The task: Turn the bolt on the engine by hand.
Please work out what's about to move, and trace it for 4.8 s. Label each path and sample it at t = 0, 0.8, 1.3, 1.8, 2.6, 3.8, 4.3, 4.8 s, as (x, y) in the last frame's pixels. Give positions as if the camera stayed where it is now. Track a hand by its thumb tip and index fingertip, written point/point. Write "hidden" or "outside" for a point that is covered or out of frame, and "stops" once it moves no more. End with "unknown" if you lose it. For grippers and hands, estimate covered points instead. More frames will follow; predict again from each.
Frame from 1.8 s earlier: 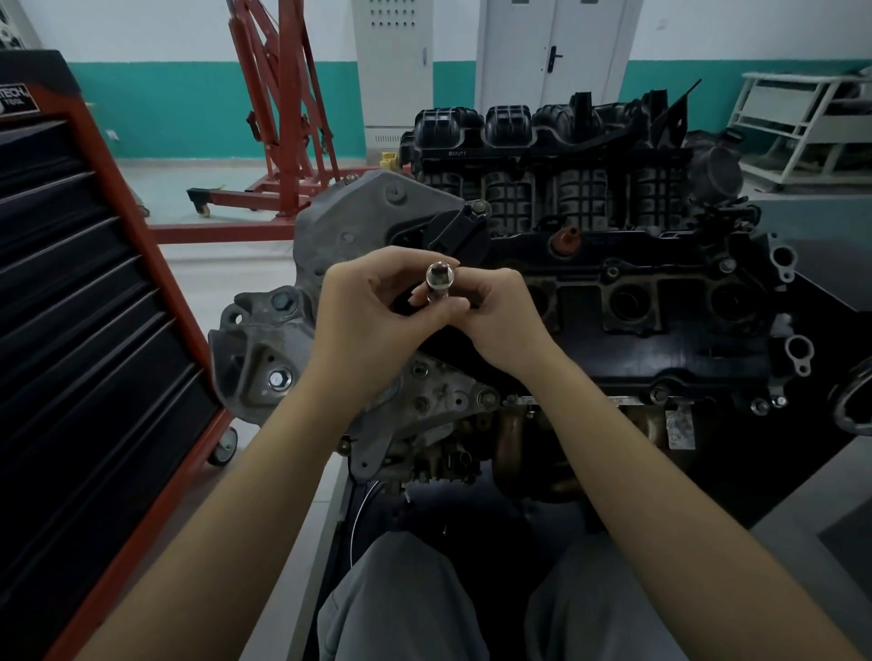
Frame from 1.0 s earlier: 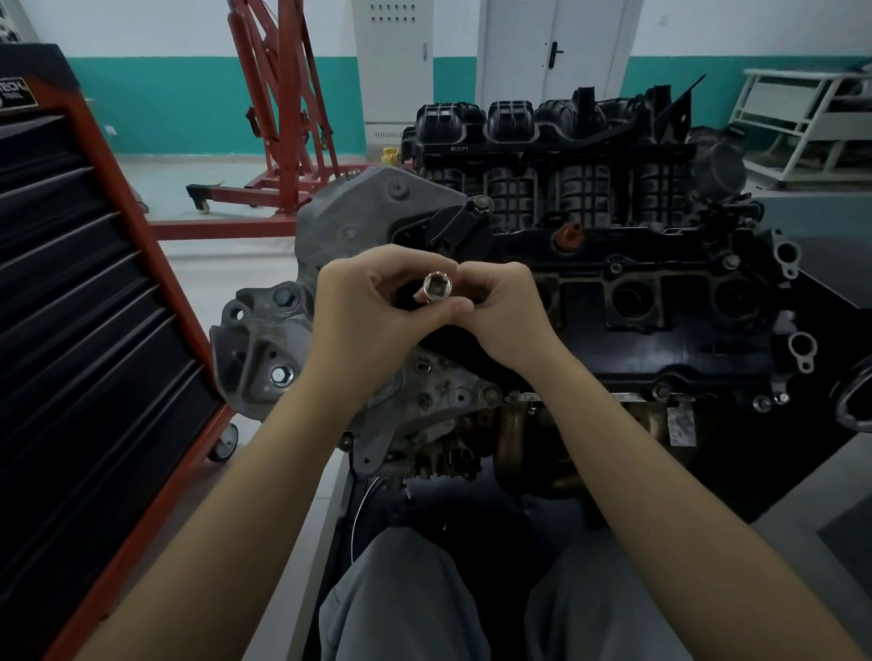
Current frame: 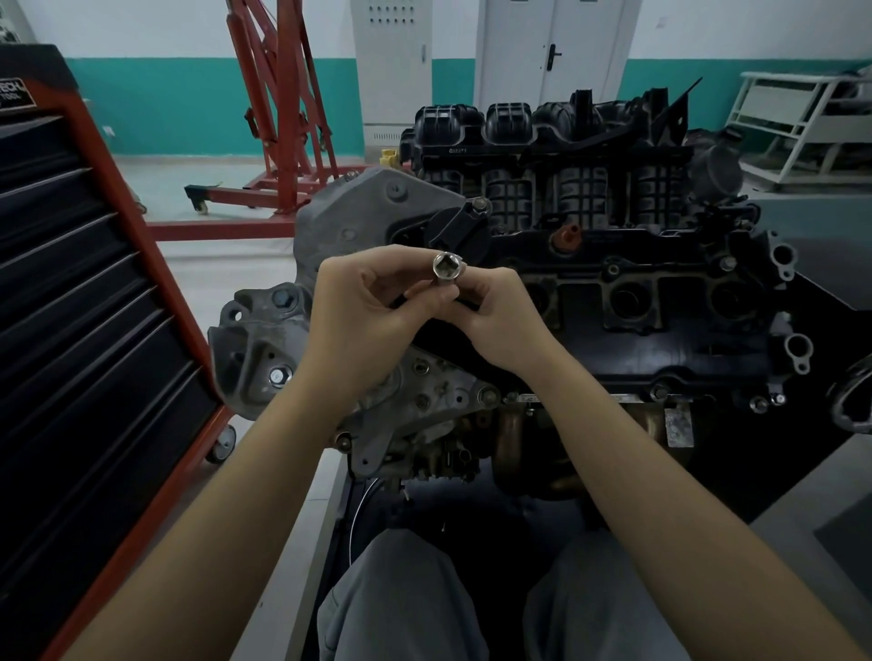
chrome socket extension bar: (447, 270) (435, 271) (439, 272) (446, 279) (444, 281) (436, 284) (436, 267) (443, 271)
left hand: (450, 293)/(453, 252) (454, 289)/(457, 249) (457, 293)/(454, 258) (469, 301)/(458, 268) (464, 301)/(454, 260) (462, 301)/(456, 269) (449, 291)/(449, 249) (449, 297)/(453, 251)

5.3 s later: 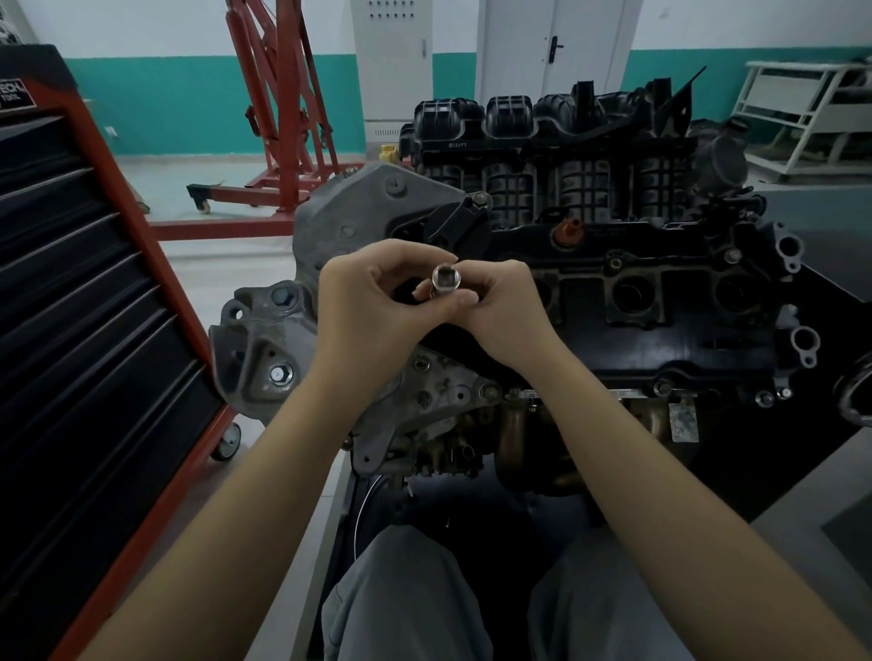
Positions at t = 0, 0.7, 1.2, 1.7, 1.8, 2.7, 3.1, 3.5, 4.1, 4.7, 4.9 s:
chrome socket extension bar: (446, 281) (439, 263) (437, 264) (435, 261) (438, 267) (439, 269) (435, 269) (436, 267) (439, 256) (444, 277) (434, 257)
left hand: (469, 298)/(455, 259) (451, 293)/(450, 252) (458, 287)/(444, 256) (451, 283)/(447, 243) (451, 289)/(451, 242) (464, 288)/(449, 256) (463, 288)/(449, 247) (462, 282)/(450, 255) (452, 281)/(452, 238) (469, 297)/(452, 263) (452, 280)/(451, 244)

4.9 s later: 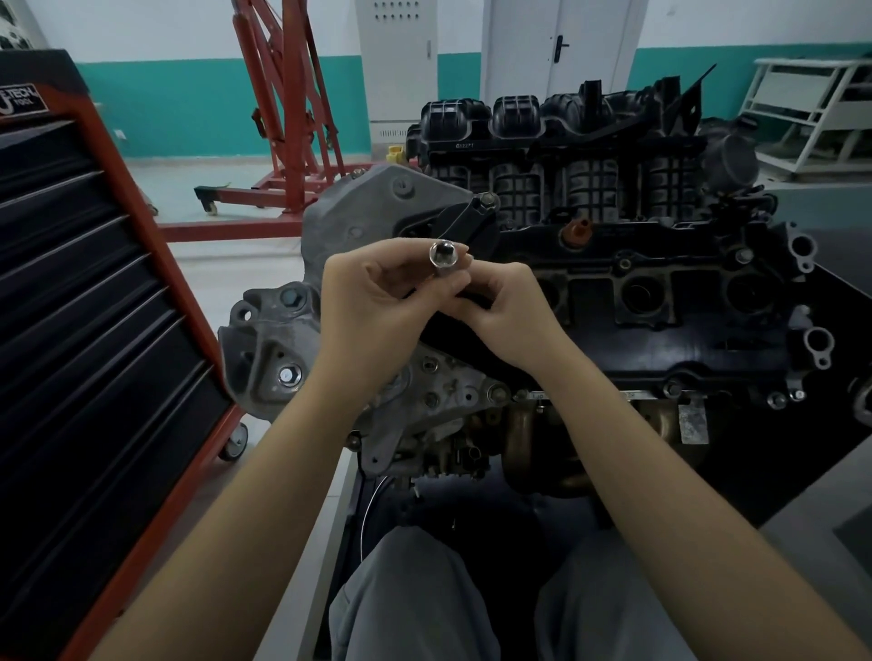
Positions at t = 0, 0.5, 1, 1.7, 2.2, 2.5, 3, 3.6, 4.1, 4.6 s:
chrome socket extension bar: (443, 258) (444, 259) (449, 272) (443, 266) (458, 273) (458, 264) (459, 276) (458, 265) (454, 256) (454, 266)
left hand: (461, 281)/(460, 244) (459, 289)/(454, 245) (463, 292)/(457, 251) (466, 284)/(463, 244) (471, 292)/(462, 259) (465, 291)/(465, 251) (481, 300)/(470, 259) (476, 286)/(466, 253) (467, 283)/(463, 242) (467, 292)/(470, 245)

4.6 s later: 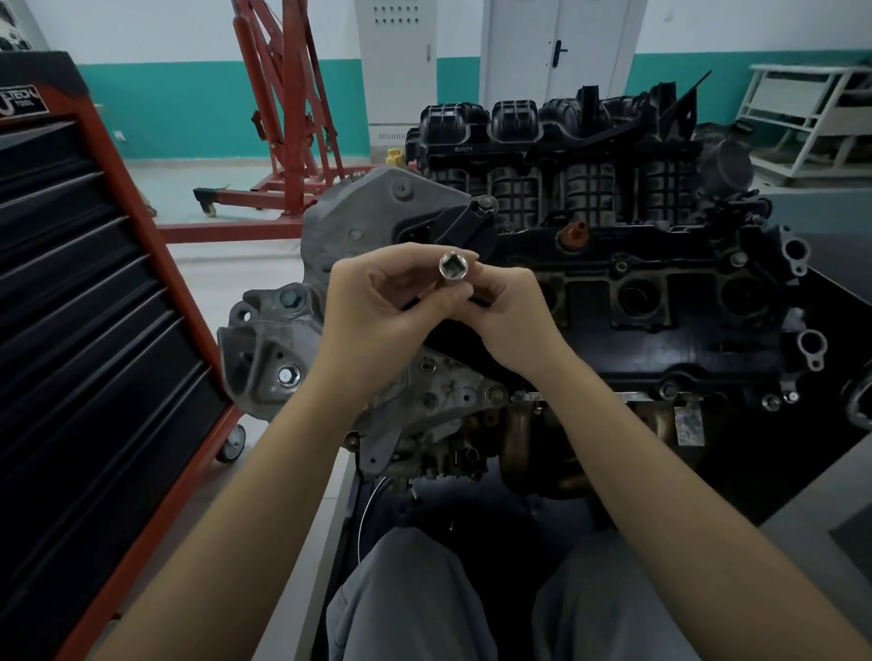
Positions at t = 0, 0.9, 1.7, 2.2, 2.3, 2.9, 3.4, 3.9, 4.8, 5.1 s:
left hand: (464, 294)/(468, 248) (468, 294)/(456, 258) (468, 288)/(455, 251) (462, 286)/(461, 243) (464, 293)/(465, 248) (460, 287)/(450, 254) (456, 285)/(452, 242) (461, 287)/(461, 246) (470, 293)/(455, 258) (462, 293)/(459, 250)

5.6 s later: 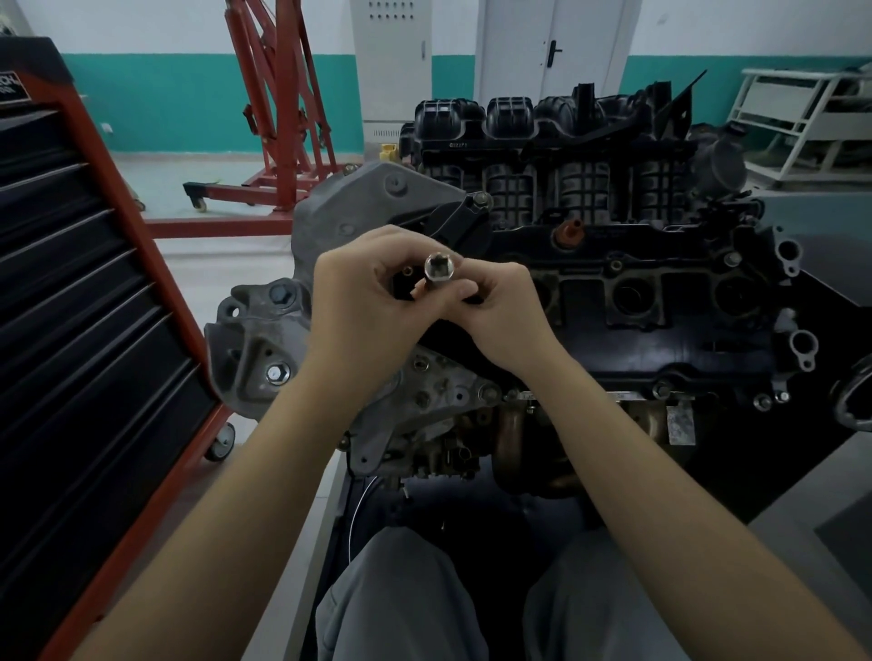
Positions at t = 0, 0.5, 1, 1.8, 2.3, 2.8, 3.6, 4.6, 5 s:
left hand: (464, 285)/(457, 258) (464, 281)/(454, 247) (455, 283)/(451, 245) (462, 285)/(450, 247) (451, 282)/(454, 236) (452, 289)/(456, 243) (455, 292)/(456, 241) (457, 287)/(457, 242) (459, 287)/(455, 248)

